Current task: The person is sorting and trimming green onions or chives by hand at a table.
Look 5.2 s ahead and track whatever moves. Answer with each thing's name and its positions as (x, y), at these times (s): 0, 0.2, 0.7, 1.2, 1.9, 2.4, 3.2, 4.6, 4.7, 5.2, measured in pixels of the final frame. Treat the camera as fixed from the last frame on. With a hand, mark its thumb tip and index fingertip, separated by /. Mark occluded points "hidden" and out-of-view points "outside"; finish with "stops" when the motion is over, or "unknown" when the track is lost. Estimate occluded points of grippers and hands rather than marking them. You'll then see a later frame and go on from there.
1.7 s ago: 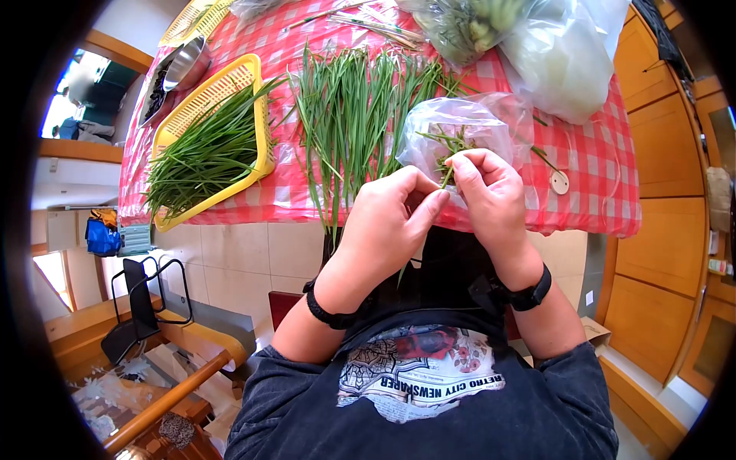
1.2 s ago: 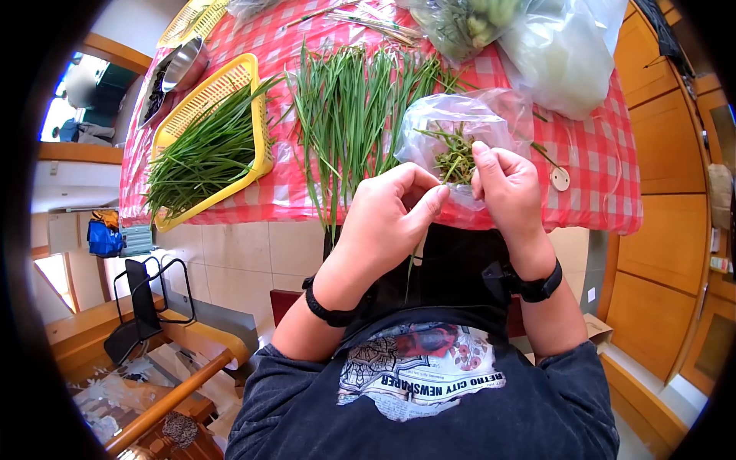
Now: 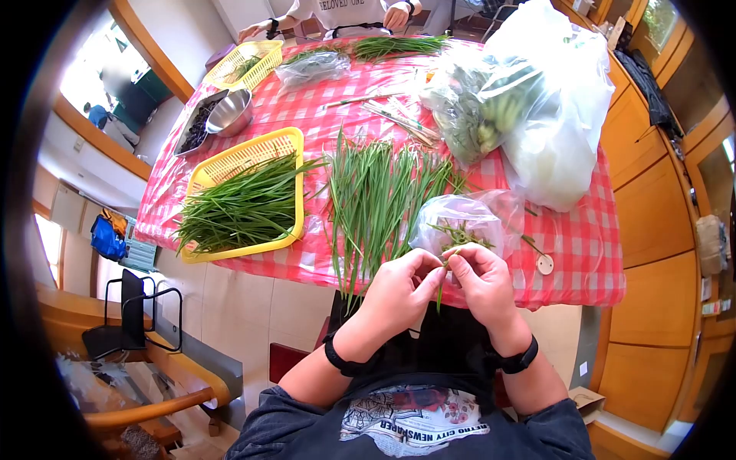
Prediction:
green chive stalk: (442, 279) (445, 271) (450, 269) (463, 282) (463, 290) (484, 284) (435, 274) (457, 268) (454, 268) (439, 262)
left hand: (441, 270)/(438, 267) (443, 271)/(439, 267) (452, 273)/(445, 271) (462, 282)/(459, 277) (452, 266)/(451, 260) (463, 238)/(459, 225) (430, 277)/(429, 278) (449, 262)/(445, 260) (448, 264)/(443, 263) (430, 262)/(428, 274)
right hand: (452, 258)/(446, 255) (452, 258)/(446, 255) (462, 263)/(453, 258) (469, 274)/(462, 267) (494, 267)/(490, 260) (519, 259)/(510, 253) (443, 270)/(439, 260) (464, 273)/(463, 259) (462, 271)/(461, 262) (480, 256)/(475, 268)

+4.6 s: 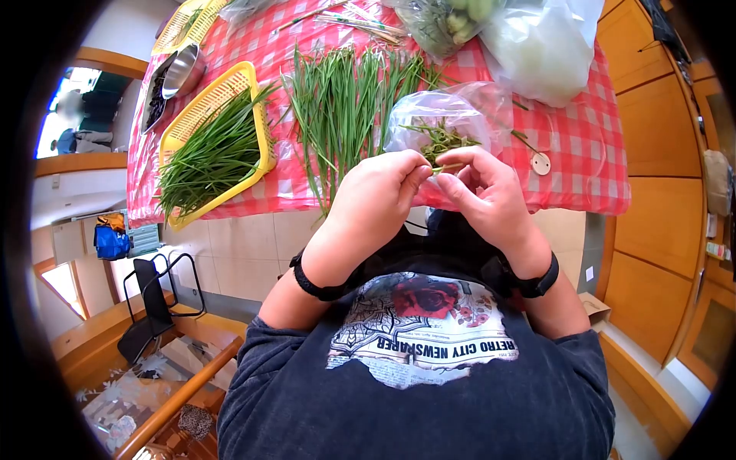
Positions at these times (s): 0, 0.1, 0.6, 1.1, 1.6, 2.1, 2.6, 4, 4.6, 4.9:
green chive stalk: (435, 171) (431, 172) (412, 167) (424, 175) (403, 168) (177, 159) hidden hidden hidden hidden
left hand: (424, 167)/(420, 164) (422, 168)/(418, 168) (402, 168)/(402, 182) (417, 172)/(409, 181) (394, 167)/(392, 180) (128, 191)/(139, 179) (191, 149)/(194, 155) (335, 60)/(316, 60) (330, 57)/(317, 56) (310, 24)/(309, 29)
right hand: (443, 177)/(442, 161) (439, 175)/(438, 164) (459, 157)/(456, 170) (434, 170)/(431, 168) (499, 134)/(489, 154) (501, 150)/(498, 164) (499, 153)/(494, 160) (504, 155)/(500, 171) stops

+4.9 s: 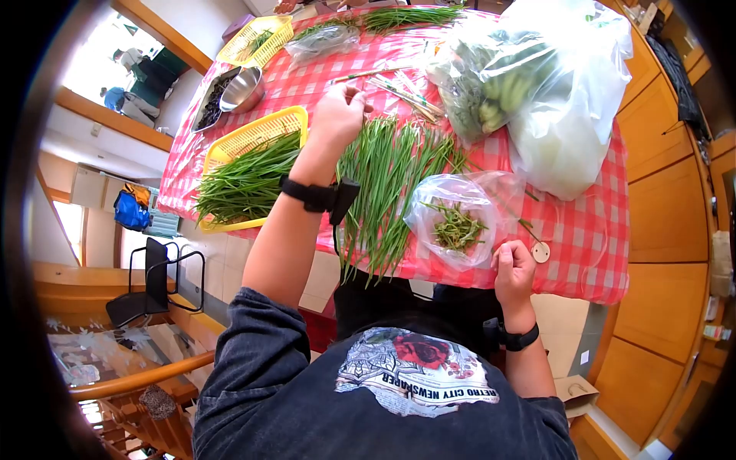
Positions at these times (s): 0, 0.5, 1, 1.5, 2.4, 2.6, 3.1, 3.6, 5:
green chive stalk: (360, 124) (408, 148) (405, 215) (422, 238) (402, 221) (415, 226) (423, 230) (427, 240) (418, 253)
left hand: (363, 92)/(361, 95) (394, 147)/(394, 139) (405, 218)/(406, 207) (420, 243)/(423, 233) (393, 221)/(392, 216) (404, 227)/(405, 221) (417, 235)/(415, 228) (418, 243)/(420, 234) (424, 257)/(426, 246)
right hand: (502, 242)/(498, 254) (502, 242)/(498, 253) (504, 242)/(497, 247) (429, 247)/(431, 234) (466, 237)/(468, 236) (452, 234)/(452, 230) (456, 241)/(459, 238) (447, 248)/(443, 232) (444, 247)/(441, 245)

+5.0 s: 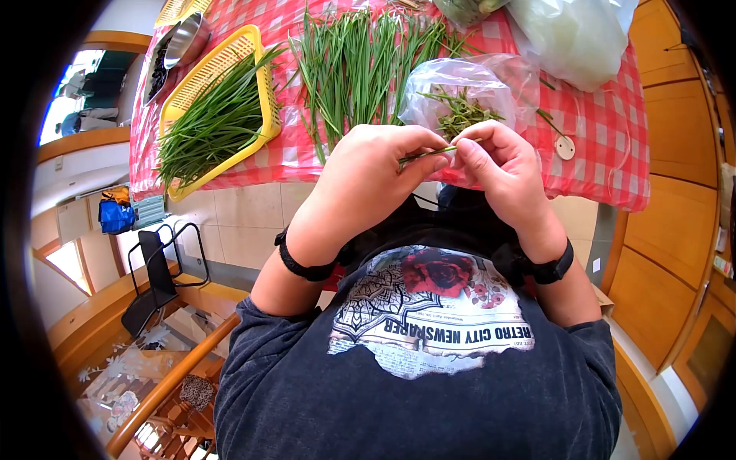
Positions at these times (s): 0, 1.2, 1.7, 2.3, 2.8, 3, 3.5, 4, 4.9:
green chive stalk: (428, 153) (442, 172) (438, 139) (436, 138) (454, 150) (465, 150) (437, 144) (467, 143) (383, 121)
left hand: (437, 157)/(437, 142) (445, 152)/(443, 140) (377, 141)/(375, 135) (385, 147)/(379, 139) (460, 154)/(456, 140) (456, 152)/(452, 141) (384, 151)/(376, 145) (340, 129)/(334, 119) (375, 137)/(375, 135)
right hand: (462, 141)/(456, 140) (469, 145)/(459, 146) (515, 129)/(503, 131) (518, 122)/(503, 119) (481, 144)/(468, 132) (475, 152)/(463, 140) (517, 136)/(507, 128) (539, 126)/(519, 122) (529, 129)/(519, 158)

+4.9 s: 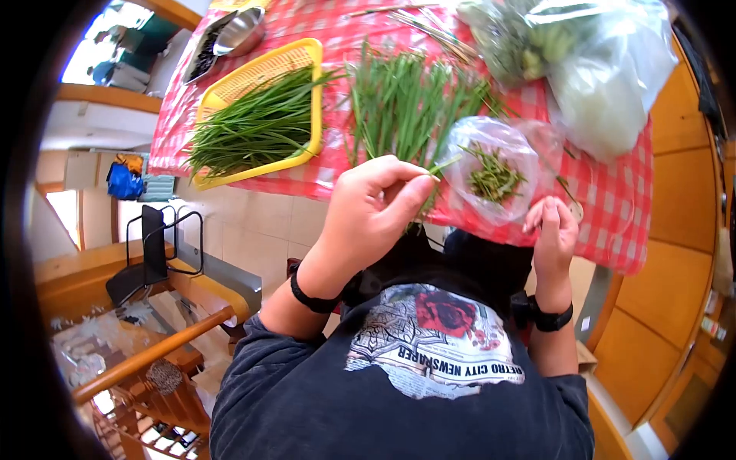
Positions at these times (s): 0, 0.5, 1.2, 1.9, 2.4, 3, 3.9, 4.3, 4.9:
green chive stalk: hidden hidden hidden hidden hidden (382, 61) (414, 13) (437, 37) (448, 157)
left hand: (426, 183)/(425, 181) (193, 133)/(201, 130) (417, 137)/(400, 112) (383, 59)/(383, 56) (394, 61)/(385, 56) (386, 29)/(381, 27) (429, 17)/(435, 7) (454, 41)/(450, 34) (476, 160)/(476, 146)
right hand: (549, 195)/(536, 219) (552, 197)/(530, 212) (547, 201)/(533, 210) (536, 206)/(526, 228) (535, 207)/(527, 227) (534, 207)/(525, 226) (533, 208)/(525, 226) (536, 207)/(526, 228) (530, 210)/(539, 184)

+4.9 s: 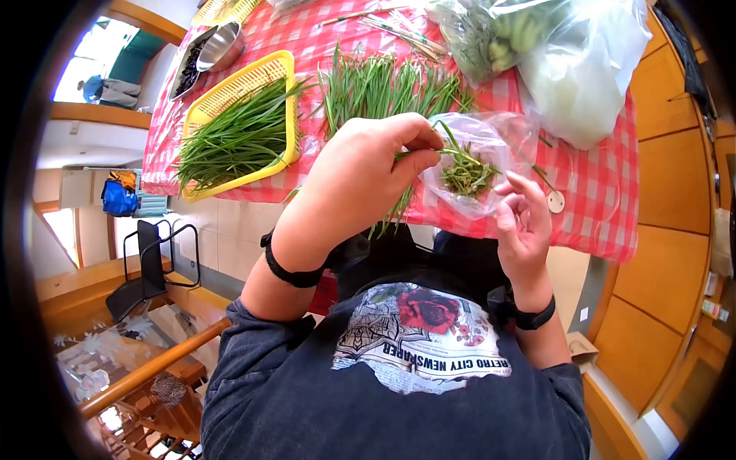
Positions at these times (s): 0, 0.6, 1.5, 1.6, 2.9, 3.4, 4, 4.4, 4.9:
green chive stalk: (405, 154) (428, 176) (417, 174) (426, 177) (421, 171) (424, 171) (429, 184) stops
left hand: (432, 155)/(433, 141) (420, 180)/(419, 170) (409, 174)/(408, 166) (416, 178)/(414, 170) (413, 172)/(413, 170) (416, 170)/(416, 170) (425, 177)/(427, 186) (420, 185)/(418, 178) (417, 182)/(414, 177)
right hand: (501, 201)/(507, 174) (448, 166)/(448, 166) (459, 174)/(461, 155) (443, 182)/(448, 161) (470, 189)/(472, 162) (465, 182)/(468, 185) (450, 190)/(452, 173) (454, 177)/(454, 177) (465, 176)/(471, 183)

